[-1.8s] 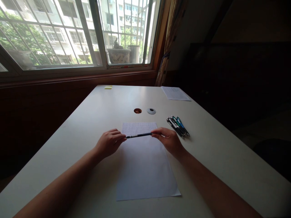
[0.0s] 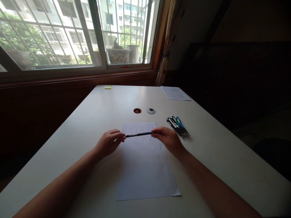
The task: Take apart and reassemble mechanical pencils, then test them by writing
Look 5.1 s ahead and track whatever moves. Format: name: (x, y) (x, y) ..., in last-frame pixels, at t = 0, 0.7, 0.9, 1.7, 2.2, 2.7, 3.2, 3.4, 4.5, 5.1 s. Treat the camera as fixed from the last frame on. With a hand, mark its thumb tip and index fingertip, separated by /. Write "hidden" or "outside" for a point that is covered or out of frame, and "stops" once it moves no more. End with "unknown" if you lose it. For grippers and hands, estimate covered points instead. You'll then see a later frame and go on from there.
black mechanical pencil: (139, 134) (139, 134) (139, 135) (139, 133) (140, 135) (139, 134) (141, 135) (141, 135) (140, 135) (154, 134)
left hand: (124, 138)/(126, 138) (124, 137)/(126, 138) (124, 137)/(126, 138) (124, 138)/(126, 137) (124, 138)/(126, 138) (124, 138)/(126, 137) (125, 140)/(127, 137) (124, 140)/(127, 137) (124, 138)/(126, 135) (127, 141)/(132, 133)
right hand: (153, 136)/(152, 132) (153, 137)/(152, 131) (153, 136)/(152, 133) (153, 135)/(152, 130) (155, 134)/(155, 140) (154, 135)/(153, 131) (154, 134)/(156, 138) (154, 134)/(156, 138) (152, 137)/(152, 138) (155, 138)/(150, 128)

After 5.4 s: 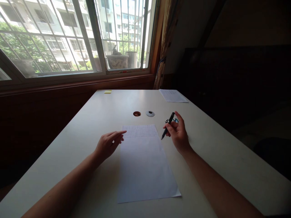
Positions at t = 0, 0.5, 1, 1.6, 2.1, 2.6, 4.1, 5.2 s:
left hand: (121, 138)/(126, 133) (121, 137)/(126, 133) (121, 137)/(125, 133) (119, 134)/(122, 129) (124, 145)/(124, 131) (124, 145)/(124, 132) (122, 139)/(125, 132) (154, 151)/(159, 142)
right hand: (168, 125)/(175, 113) (171, 123)/(177, 116) (172, 123)/(178, 117) (170, 124)/(177, 118) (169, 125)/(175, 118) (170, 124)/(177, 118) (171, 124)/(180, 117) (157, 128)/(158, 131)

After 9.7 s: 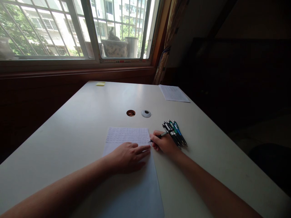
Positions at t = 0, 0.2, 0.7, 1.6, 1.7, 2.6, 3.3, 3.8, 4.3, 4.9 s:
black mechanical pencil: (161, 135) (161, 135) (162, 135) (162, 135) (162, 135) hidden (187, 128) (184, 128) (187, 130) (187, 130)
left hand: (144, 164)/(151, 152) (144, 164)/(151, 152) (144, 164)/(150, 152) (144, 164)/(151, 152) (144, 164)/(151, 152) (144, 162)/(149, 154) (144, 162)/(149, 156) (127, 140)/(133, 133) (101, 144)/(106, 132) (102, 148)/(108, 134)

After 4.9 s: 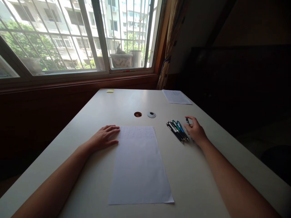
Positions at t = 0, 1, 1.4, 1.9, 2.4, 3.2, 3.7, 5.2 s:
black mechanical pencil: (190, 128) (189, 126) (188, 128) (188, 126) (183, 126) hidden hidden hidden
right hand: (185, 125)/(186, 118) (184, 124)/(186, 117) (183, 125)/(184, 120) (183, 125)/(184, 117) (181, 125)/(182, 117) (174, 130)/(176, 120) (177, 127)/(176, 123) (177, 124)/(174, 121)

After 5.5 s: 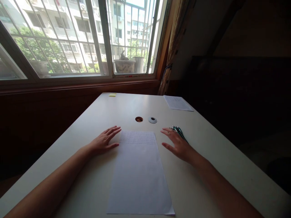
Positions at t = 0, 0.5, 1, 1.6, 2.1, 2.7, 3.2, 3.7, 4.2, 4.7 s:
left hand: (118, 145)/(122, 130) (129, 184)/(136, 154) (131, 185)/(136, 154) unknown
right hand: (164, 144)/(161, 132) (147, 183)/(142, 154) (141, 187)/(137, 156) unknown

